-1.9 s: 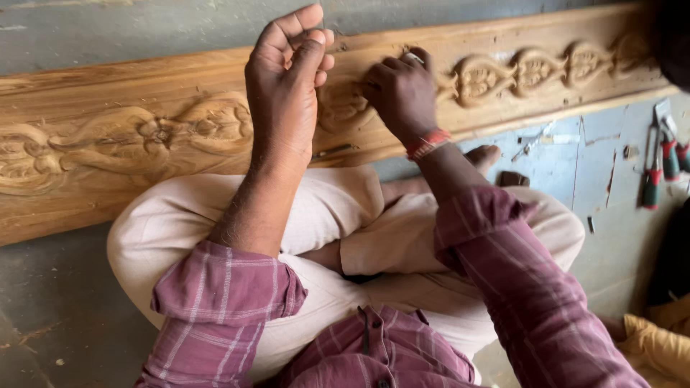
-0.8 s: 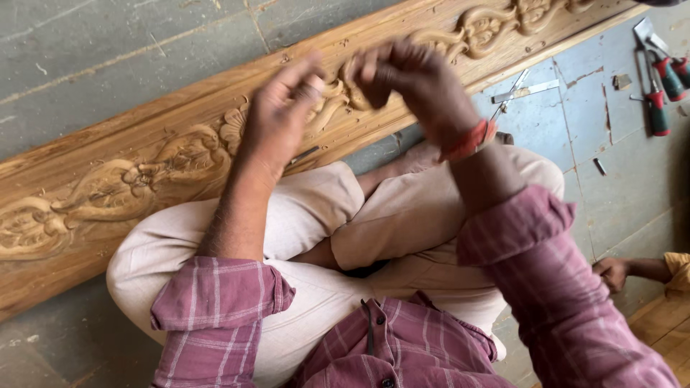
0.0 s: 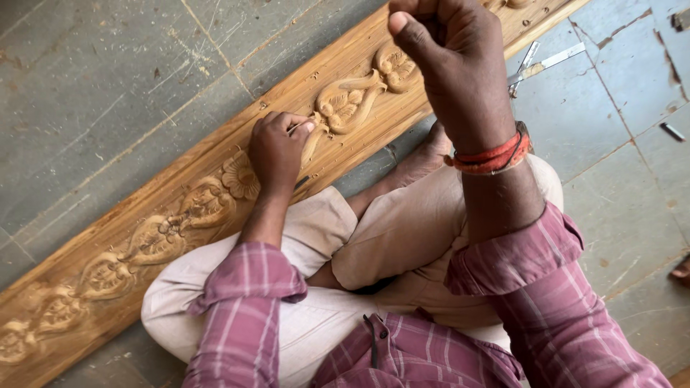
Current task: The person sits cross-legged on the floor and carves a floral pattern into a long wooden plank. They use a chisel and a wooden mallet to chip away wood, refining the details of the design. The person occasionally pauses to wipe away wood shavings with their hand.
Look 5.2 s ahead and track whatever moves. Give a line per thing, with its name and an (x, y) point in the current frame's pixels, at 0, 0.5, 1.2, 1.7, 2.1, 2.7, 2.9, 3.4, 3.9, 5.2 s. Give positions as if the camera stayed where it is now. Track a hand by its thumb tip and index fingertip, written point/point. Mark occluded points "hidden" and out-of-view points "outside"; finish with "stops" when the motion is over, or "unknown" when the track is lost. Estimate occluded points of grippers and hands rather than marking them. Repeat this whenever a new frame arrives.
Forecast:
small piece of reddish sandpaper: (301, 125) (302, 122) (348, 128) hidden hidden hidden hidden hidden (289, 163) hidden
left hand: (308, 125)/(300, 125) (323, 121)/(309, 119) (362, 125)/(350, 126) (372, 120)/(361, 119) (389, 111)/(380, 108) (389, 113)/(386, 109) (399, 93)/(397, 85) (394, 97)/(384, 94) (288, 146)/(277, 154) (200, 155)/(193, 145)
right hand: (394, 15)/(395, 17) (448, 14)/(442, 17) outside outside outside outside/(483, 1) outside (476, 2)/(469, 15) (403, 30)/(401, 34) (311, 139)/(311, 133)

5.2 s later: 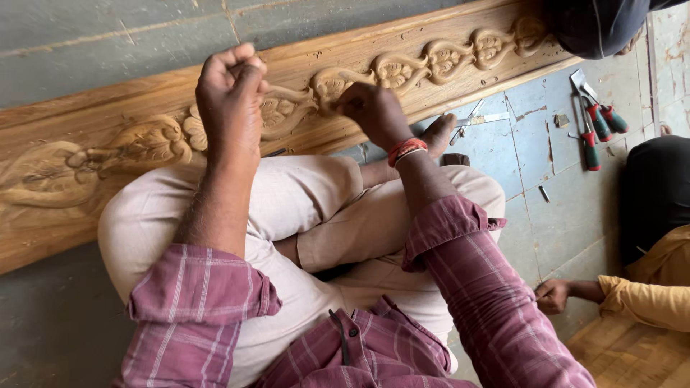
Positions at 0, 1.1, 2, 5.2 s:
left hand: (258, 63)/(252, 50) (271, 49)/(268, 41) (283, 48)/(281, 42) (294, 55)/(292, 49)
right hand: (343, 109)/(344, 103) (333, 110)/(336, 101) (350, 77)/(360, 78) (362, 65)/(368, 71)

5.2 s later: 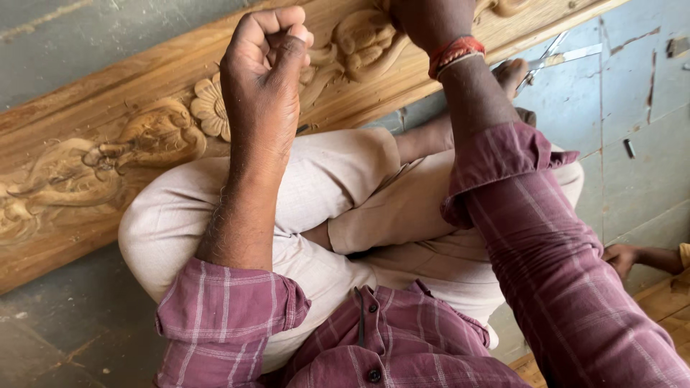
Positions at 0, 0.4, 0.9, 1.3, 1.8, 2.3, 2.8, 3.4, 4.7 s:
small piece of reddish sandpaper: hidden hidden (430, 112) (425, 92) hidden hidden hidden hidden hidden
left hand: (303, 29)/(300, 19) (306, 43)/(303, 32) (430, 124)/(439, 79) (428, 84)/(422, 72) (475, 38)/(470, 33) (485, 41)/(489, 33) (485, 45)/(485, 40) (459, 53)/(463, 43) (496, 57)/(500, 49)
right hand: outside/(410, 7) outside (441, 90)/(425, 94) (551, 63)/(547, 53) outside outside/(688, 1) outside/(684, 8) outside/(688, 10) outside/(680, 15)

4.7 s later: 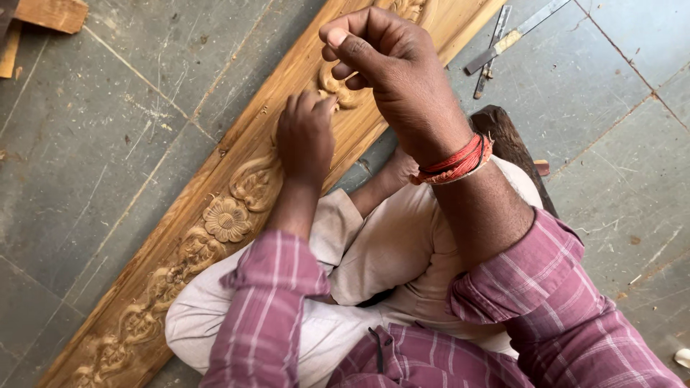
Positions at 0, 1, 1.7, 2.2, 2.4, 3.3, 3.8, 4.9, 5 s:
small piece of reddish sandpaper: hidden hidden hidden hidden hidden (204, 240) (215, 230) hidden hidden
flat steel chisel with yellow label: (514, 36) (514, 36) (514, 36) (514, 36) (514, 36) (514, 36) (423, 48) hidden hidden
narrow dark steel chisel: (492, 53) (492, 53) (492, 53) (492, 53) (492, 53) (492, 53) (492, 53) (484, 87) (471, 83)
left hand: (323, 112)/(324, 103) (248, 215)/(254, 207) (313, 143)/(308, 144) (299, 149)/(294, 149) (259, 199)/(252, 206) (202, 238)/(201, 236) (210, 237)/(208, 230) (206, 236)/(193, 232) (206, 237)/(194, 230)
right hand: (338, 37)/(330, 42) (355, 46)/(352, 56) (331, 41)/(332, 46) (302, 65)/(308, 68) (283, 88)/(289, 90) (411, 71)/(404, 58) (452, 38)/(449, 30) (465, 28)/(477, 24) (462, 26)/(471, 23)

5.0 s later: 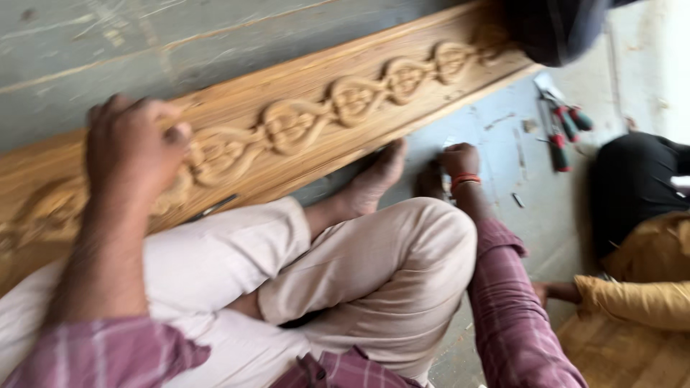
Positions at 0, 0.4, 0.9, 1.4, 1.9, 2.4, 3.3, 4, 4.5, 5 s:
flat steel chisel with yellow label: hidden (442, 140) (435, 135) (428, 133) (459, 116) (517, 83) (180, 111) (201, 90) (181, 98) (224, 104)
left hand: (189, 137)/(174, 120) (232, 127)/(209, 104) (423, 154)/(427, 129) (412, 137)/(418, 127) (289, 116)/(277, 100) (143, 143)/(142, 151) (117, 102)/(102, 109) (125, 102)/(106, 106) (122, 102)/(105, 106) (122, 102)/(105, 100)
right hand: (439, 152)/(444, 155) (439, 150)/(445, 149) (450, 144)/(446, 144) (427, 140)/(430, 147) (461, 139)/(463, 145) (501, 77)/(505, 58) (174, 129)/(172, 125) (193, 100)/(193, 97) (175, 108)/(174, 105) (222, 109)/(224, 107)

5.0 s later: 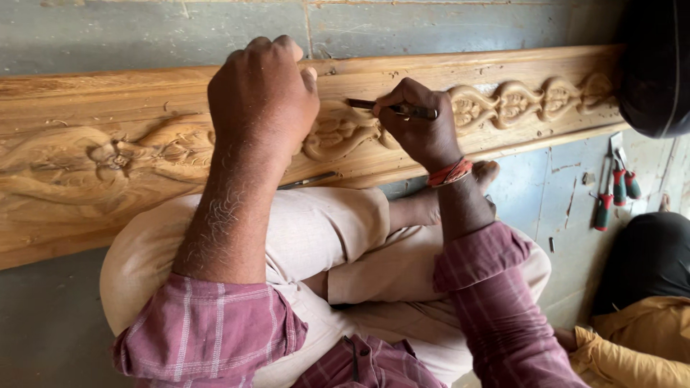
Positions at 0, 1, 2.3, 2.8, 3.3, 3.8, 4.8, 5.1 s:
flat steel chisel with yellow label: (391, 108) (358, 108) (292, 74) (285, 91) (290, 77) (280, 72) (286, 82) (312, 80)
dark wooden mallet: (504, 229) (504, 229) (504, 229) (504, 229) (651, 132) (330, 57) (341, 68) (431, 91)
left hand: (308, 73)/(288, 63) (298, 55)/(276, 45) (307, 88)/(301, 70) (304, 98)/(297, 83) (293, 86)/(287, 72) (286, 87)/(281, 76) (290, 87)/(282, 75) (323, 85)/(313, 75)
right hand: (380, 109)/(384, 108) (328, 116)/(329, 111) (596, 259)/(600, 250) (494, 267)/(488, 273) (617, 228)/(604, 228) (354, 114)/(363, 74) (375, 123)/(392, 86) (465, 166)/(490, 119)

